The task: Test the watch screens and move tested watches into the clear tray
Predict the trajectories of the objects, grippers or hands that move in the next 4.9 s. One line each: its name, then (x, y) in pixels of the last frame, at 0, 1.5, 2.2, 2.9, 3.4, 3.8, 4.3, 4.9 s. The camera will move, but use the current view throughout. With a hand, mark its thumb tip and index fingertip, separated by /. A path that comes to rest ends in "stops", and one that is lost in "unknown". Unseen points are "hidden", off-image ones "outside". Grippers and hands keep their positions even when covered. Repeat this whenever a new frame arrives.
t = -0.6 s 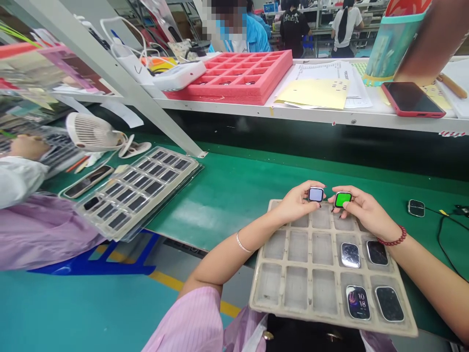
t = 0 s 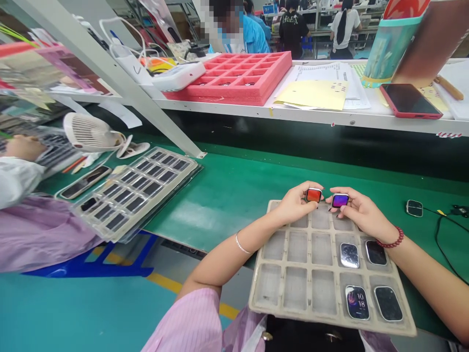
left hand: (319, 205)/(323, 192) (324, 200)/(321, 194) (319, 190)/(324, 188) (323, 206)/(325, 190) (323, 196)/(323, 195) (325, 200)/(325, 193) (323, 206)/(324, 192) (320, 206)/(322, 189)
right hand: (337, 207)/(330, 193) (337, 207)/(330, 195) (340, 200)/(337, 201) (337, 210)/(333, 195) (337, 207)/(331, 200) (339, 205)/(332, 193) stops

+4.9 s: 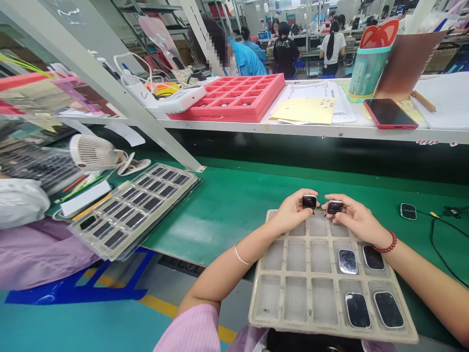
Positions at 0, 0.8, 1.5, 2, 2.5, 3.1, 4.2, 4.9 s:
square smartwatch body: (335, 207) (339, 200) (342, 200) (340, 208) (340, 208) (340, 210) stops
right hand: (333, 214)/(325, 199) (334, 212)/(332, 189) (337, 210)/(335, 193) (333, 217)/(329, 204) stops

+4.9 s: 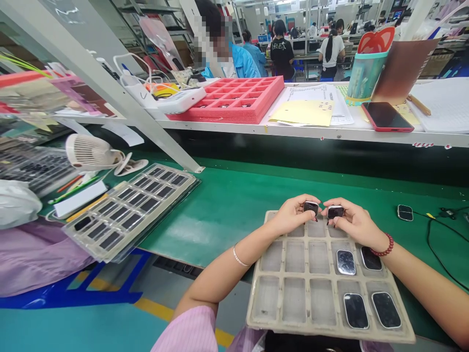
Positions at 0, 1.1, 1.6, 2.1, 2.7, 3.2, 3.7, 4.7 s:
square smartwatch body: (311, 207) (320, 291) (311, 203) (312, 206) (313, 205) (309, 208) (304, 212) (311, 198)
square smartwatch body: (336, 212) (341, 211) (380, 284) (372, 285) (338, 208) (346, 207) (358, 206) (330, 201)
left hand: (320, 214)/(320, 205) (279, 325)/(349, 279) (305, 225)/(320, 193) (323, 208)/(318, 199) (317, 204)/(320, 197) unknown
right hand: (331, 219)/(325, 208) (333, 214)/(329, 206) (409, 296)/(350, 252) (391, 282)/(341, 243) (336, 206)/(327, 199) unknown

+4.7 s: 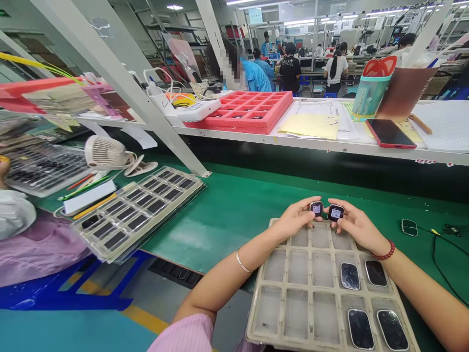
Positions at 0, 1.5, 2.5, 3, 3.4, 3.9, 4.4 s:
square smartwatch body: (317, 208) (320, 216) (298, 230) (300, 235) stops
square smartwatch body: (335, 212) (331, 220) (322, 235) stops
square smartwatch body: (350, 276) (350, 276) (350, 276) (355, 276) (315, 207) (320, 212) (318, 214)
square smartwatch body: (376, 273) (376, 273) (376, 273) (377, 276) (356, 221) (339, 219) (339, 214)
left hand: (319, 215)/(322, 200) (324, 222)/(323, 207) (304, 224)/(302, 227) (359, 290)/(357, 271) (324, 212)/(325, 205) (323, 213)/(323, 200) (319, 223)/(325, 208)
right hand: (334, 219)/(328, 202) (330, 228)/(324, 215) (319, 229)/(317, 229) (385, 278)/(383, 275) (351, 220)/(351, 217) (343, 221)/(331, 210) (336, 221)/(331, 207)

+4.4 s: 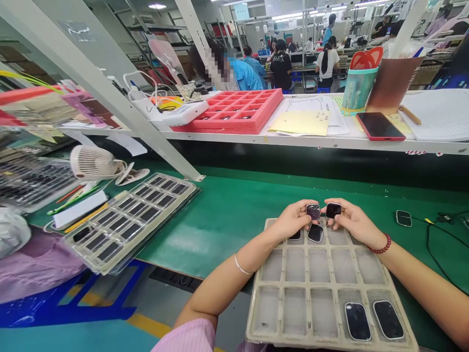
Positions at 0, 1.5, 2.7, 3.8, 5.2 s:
left hand: (314, 220)/(319, 204) (316, 209)/(319, 204) (314, 208)/(318, 202) (315, 224)/(318, 201) (317, 222)/(319, 206)
right hand: (330, 218)/(325, 203) (335, 207)/(325, 202) (333, 208)/(325, 202) (331, 223)/(327, 207) (331, 219)/(325, 205)

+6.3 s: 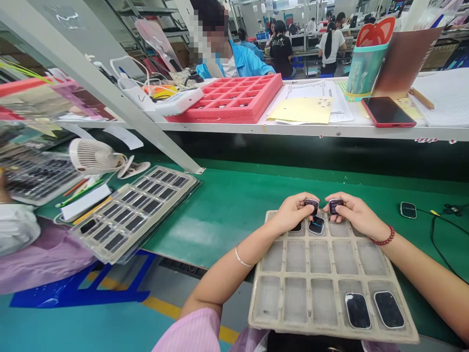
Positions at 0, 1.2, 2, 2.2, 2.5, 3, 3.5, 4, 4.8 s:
left hand: (318, 209)/(319, 204) (315, 211)/(317, 197) (312, 216)/(318, 198) (310, 216)/(318, 198) (314, 213)/(318, 198) (316, 212)/(317, 197) (319, 210)/(316, 200) (316, 201)/(314, 204) (318, 212)/(315, 199)

